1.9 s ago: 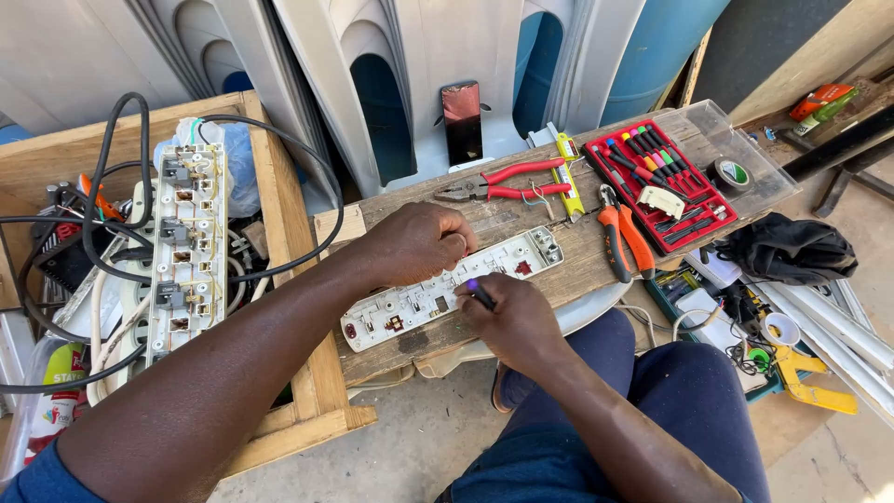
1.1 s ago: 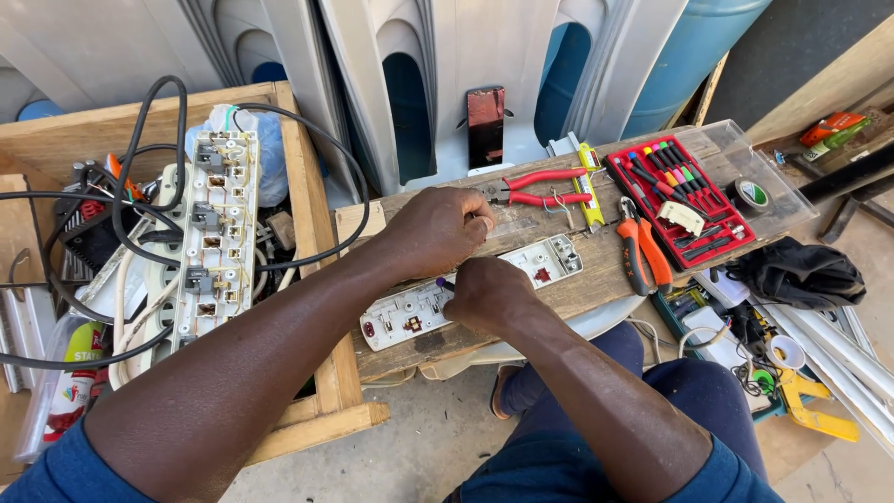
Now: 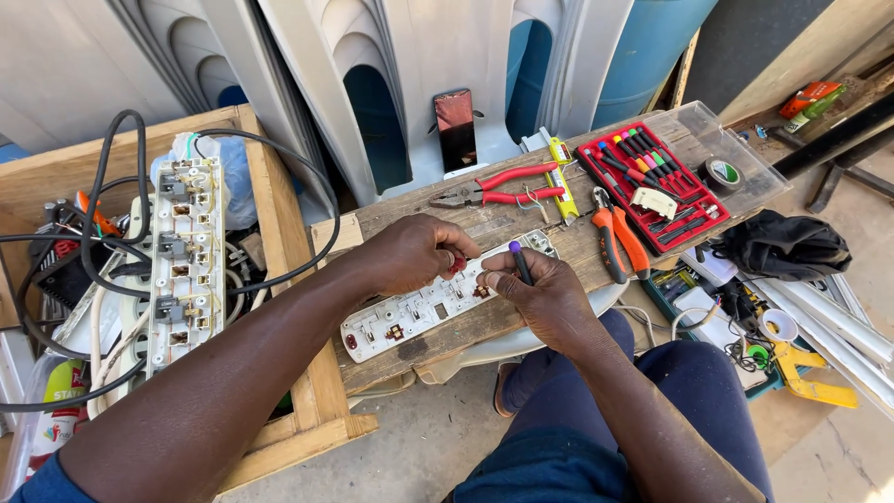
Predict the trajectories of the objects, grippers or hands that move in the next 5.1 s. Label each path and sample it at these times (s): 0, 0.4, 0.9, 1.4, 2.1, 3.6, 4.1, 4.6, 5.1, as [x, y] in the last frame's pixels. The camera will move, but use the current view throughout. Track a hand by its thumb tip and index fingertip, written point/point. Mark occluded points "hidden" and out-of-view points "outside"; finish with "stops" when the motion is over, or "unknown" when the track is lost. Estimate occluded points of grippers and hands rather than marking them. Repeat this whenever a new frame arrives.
small red switch part with brass contacts and thin wire: [458, 264] [467, 272] [476, 274] [474, 269] [473, 268] [474, 264] stops
left hand: [448, 258]/[471, 259] [464, 270]/[477, 265] [465, 266]/[481, 260] [472, 261]/[483, 252] stops

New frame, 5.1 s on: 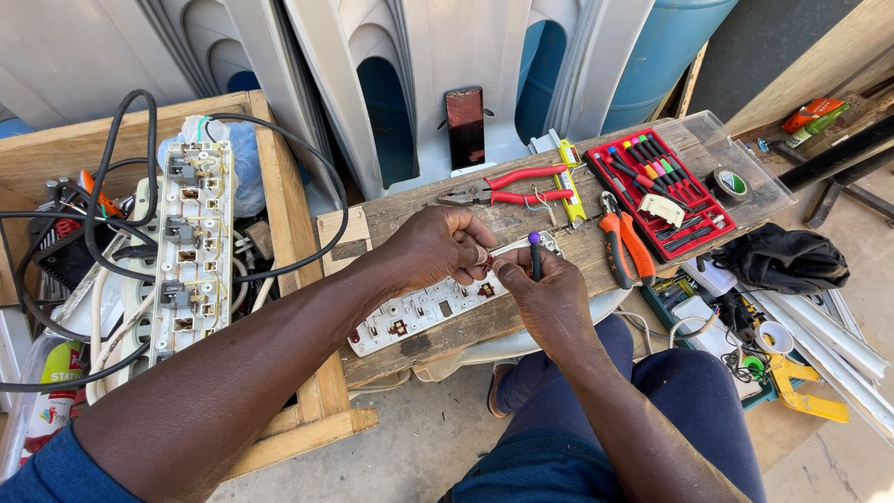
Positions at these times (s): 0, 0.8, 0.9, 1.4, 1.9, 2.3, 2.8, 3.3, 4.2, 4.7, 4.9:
small red switch part with brass contacts and thin wire: [489, 260] [491, 261] [491, 261] [487, 263] [489, 265] [489, 267] [487, 278] stops
left hand: [483, 256]/[493, 246] [485, 258]/[494, 247] [486, 257]/[494, 248] [484, 260]/[495, 248] [487, 257]/[496, 247] [483, 262]/[493, 251] [483, 267]/[494, 259] [481, 272]/[492, 262] stops
right hand: [503, 267]/[500, 266] [500, 273]/[499, 269] [503, 271]/[502, 270] [501, 278]/[496, 279] [490, 268]/[494, 267] [502, 268]/[500, 266] [501, 273]/[494, 273] [493, 280]/[489, 275] stops

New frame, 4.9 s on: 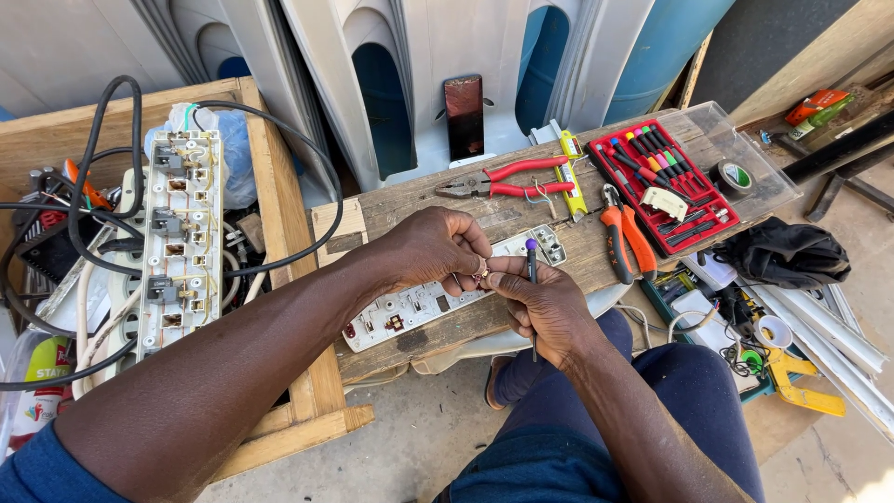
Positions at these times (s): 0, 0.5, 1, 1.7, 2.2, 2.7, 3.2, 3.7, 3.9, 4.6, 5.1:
black precision screwdriver with purple cap: [532, 278] [535, 277] [536, 277] [581, 250] [565, 272] [564, 275] [561, 277] [562, 276] [558, 279] [554, 279] [551, 281]
small red switch part with brass contacts and thin wire: [482, 275] [485, 273] [484, 269] [483, 259] [486, 257] [484, 255] [484, 253] [485, 248] [485, 243] [485, 237] [487, 235]
left hand: [481, 270]/[488, 258] [484, 266]/[491, 255] [477, 267]/[491, 256] [478, 256]/[490, 247] [480, 254]/[492, 245] [480, 252]/[490, 242] [480, 252]/[490, 241] [479, 249]/[490, 235] [480, 245]/[493, 229] [482, 240]/[491, 226] [482, 238]/[489, 226]
right hand: [490, 279]/[485, 267] [498, 277]/[492, 265] [495, 274]/[491, 264] [558, 242]/[552, 238] [529, 264]/[525, 255] [532, 260]/[520, 247] [527, 265]/[519, 253] [535, 262]/[526, 248] [535, 265]/[523, 251] [526, 269]/[517, 252] [524, 267]/[517, 248]

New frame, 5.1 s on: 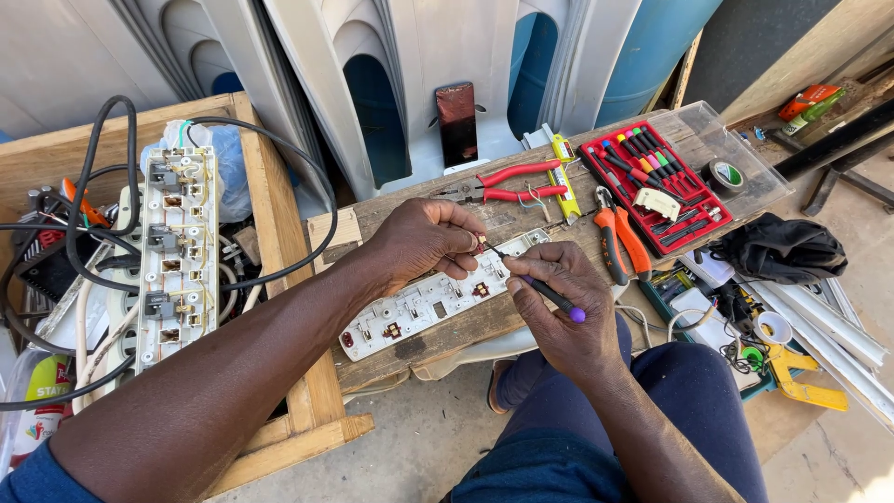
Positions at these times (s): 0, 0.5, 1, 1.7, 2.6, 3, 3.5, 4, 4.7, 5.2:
black precision screwdriver with purple cap: [542, 288] [542, 290] [539, 290] [550, 288] [549, 287] [547, 286] [545, 286] [564, 283] [532, 293] [512, 303]
small red switch part with brass contacts and thin wire: [479, 243] [477, 246] [480, 247] [477, 251] [479, 254] [480, 256] [481, 259] [481, 265] [482, 284] [469, 299]
left hand: [474, 246]/[482, 234] [472, 242]/[480, 232] [474, 243]/[487, 235] [473, 248]/[485, 237] [476, 252]/[487, 241] [475, 253]/[490, 245] [475, 255]/[490, 246] [475, 259]/[491, 252] [478, 280]/[494, 276] [473, 295]/[486, 288]
right hand: [515, 274]/[508, 256] [514, 277]/[509, 259] [510, 275]/[507, 257] [521, 275]/[518, 260] [520, 273]/[516, 258] [519, 270]/[514, 258] [518, 272]/[514, 260] [533, 267]/[527, 264] [509, 284]/[504, 283] [492, 298]/[483, 304]

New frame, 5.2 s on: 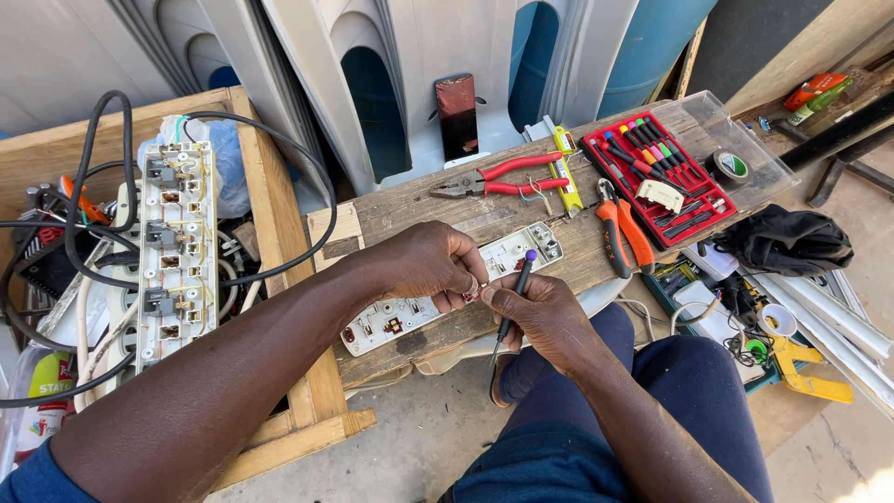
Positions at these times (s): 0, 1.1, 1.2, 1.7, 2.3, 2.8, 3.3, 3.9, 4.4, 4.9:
black precision screwdriver with purple cap: [514, 296] [500, 294] [498, 296] [519, 279] [514, 294] [518, 286] [547, 278] [599, 264] [597, 263] [596, 257]
small red switch part with brass contacts and thin wire: [471, 292] [462, 290] [462, 291] [463, 287] [469, 284] [477, 288] [503, 289] [566, 271] stops
left hand: [475, 288]/[488, 281] [465, 287]/[475, 278] [465, 286]/[475, 279] [462, 283]/[470, 275] [465, 275]/[474, 267] [473, 284]/[480, 276] [478, 280]/[486, 275] [457, 312]/[454, 250] [444, 319]/[448, 253] [442, 320]/[446, 253]
right hand: [494, 291]/[485, 297] [474, 292]/[473, 284] [468, 292]/[472, 288] [490, 286]/[493, 279] [488, 283]/[484, 270] [497, 291]/[488, 290] [512, 292]/[507, 289] [585, 275]/[579, 284] [586, 270]/[581, 281] [581, 260]/[573, 258]

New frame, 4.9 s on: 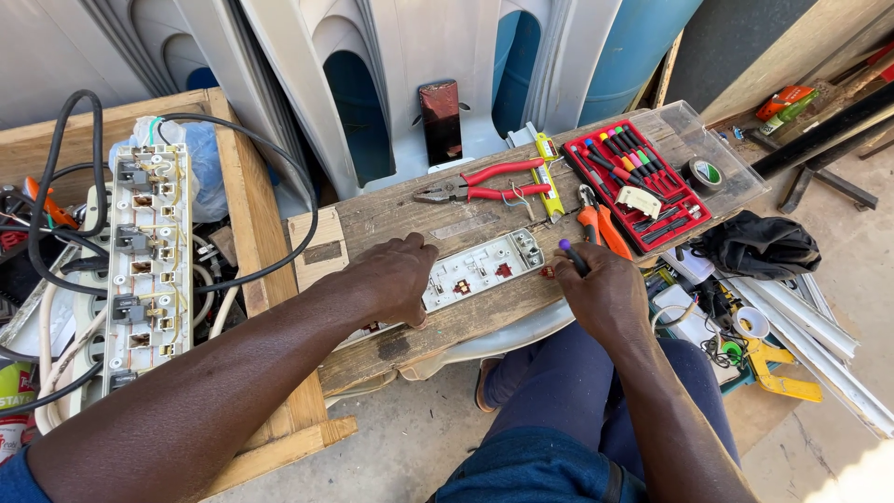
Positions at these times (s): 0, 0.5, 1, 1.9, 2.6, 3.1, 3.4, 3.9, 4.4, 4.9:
black precision screwdriver with purple cap: [577, 260] [518, 263] [510, 261] [573, 241] [570, 243] [561, 244] [562, 244] [504, 267] [460, 278] [469, 267]
small red switch part with brass contacts and thin wire: [549, 271] hidden hidden hidden hidden hidden hidden hidden [539, 253] hidden
right hand: [562, 263]/[554, 260] [514, 269]/[497, 260] [506, 265]/[495, 260] [555, 242]/[544, 234] [559, 249]/[547, 242] [550, 252]/[539, 246] [552, 253]/[540, 248] [489, 277]/[476, 264] [456, 281]/[440, 275] [460, 271]/[445, 267]

